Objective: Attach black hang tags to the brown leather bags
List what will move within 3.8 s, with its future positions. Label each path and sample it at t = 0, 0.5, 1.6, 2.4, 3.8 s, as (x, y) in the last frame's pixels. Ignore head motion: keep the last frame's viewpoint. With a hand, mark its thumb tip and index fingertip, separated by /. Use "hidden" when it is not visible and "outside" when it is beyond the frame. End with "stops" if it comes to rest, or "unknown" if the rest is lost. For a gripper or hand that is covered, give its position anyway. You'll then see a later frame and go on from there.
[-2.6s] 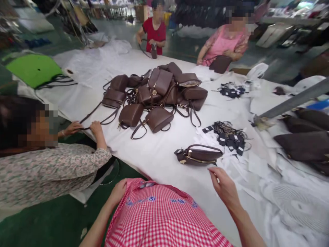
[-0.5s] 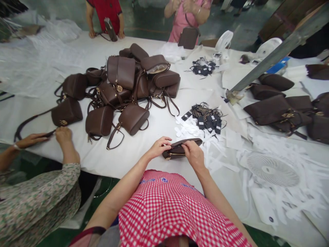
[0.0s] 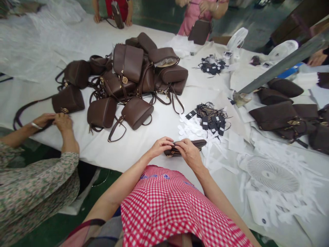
right hand: (177, 146)/(174, 145) (176, 147)/(178, 149) (175, 146)/(178, 148) (189, 146)/(186, 145) (181, 147)/(181, 148)

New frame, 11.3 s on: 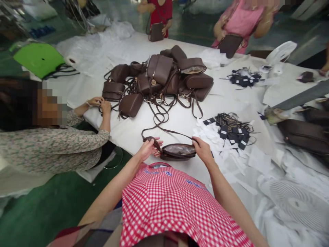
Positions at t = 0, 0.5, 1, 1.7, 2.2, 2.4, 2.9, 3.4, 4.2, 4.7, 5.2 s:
brown leather bag with long strap: (178, 151) (175, 148) (175, 148) (175, 148) (175, 148) (175, 148) (175, 148) (175, 148) (171, 148) (171, 151) (177, 152)
black hang tag: (213, 152) (213, 152) (215, 154) (217, 157) (235, 157) (241, 156) (219, 161) hidden hidden hidden hidden
left hand: (155, 139)/(160, 139) (154, 136)/(154, 137) (146, 155)/(147, 153) (158, 161)/(154, 162) (169, 154)/(168, 154) (183, 152)/(185, 150) (184, 162)/(185, 168) (168, 162)/(167, 168) (157, 131)/(155, 134) (160, 138)/(159, 136) (159, 135)/(157, 138)
right hand: (195, 141)/(193, 137) (213, 160)/(210, 158) (211, 151)/(217, 148) (211, 161)/(214, 155) (240, 156)/(240, 165) (247, 155)/(249, 164) (225, 162)/(229, 173) (162, 163)/(162, 151) (168, 137)/(172, 138) (161, 142)/(161, 143) (161, 138)/(163, 139)

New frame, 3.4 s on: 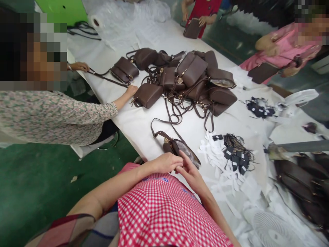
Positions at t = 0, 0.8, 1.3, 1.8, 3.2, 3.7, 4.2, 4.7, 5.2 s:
brown leather bag with long strap: (182, 152) (177, 151) (176, 153) (181, 156) (182, 157) (182, 157) (182, 157) (182, 158) (179, 156)
left hand: (181, 167)/(179, 172) (171, 130)/(169, 133) (171, 138)/(171, 136) (171, 135)/(167, 137) (169, 141)/(167, 141) (169, 140)/(168, 141) (168, 141)/(168, 141) (166, 144)/(169, 146) (160, 138)/(161, 139)
right hand: (177, 166)/(176, 154) (185, 141)/(187, 143) (173, 143)/(172, 144) (174, 139)/(175, 140) (173, 140)/(173, 142) (174, 138)/(174, 140) (173, 139)/(177, 141) (169, 141)/(170, 142) (164, 139)/(164, 139)

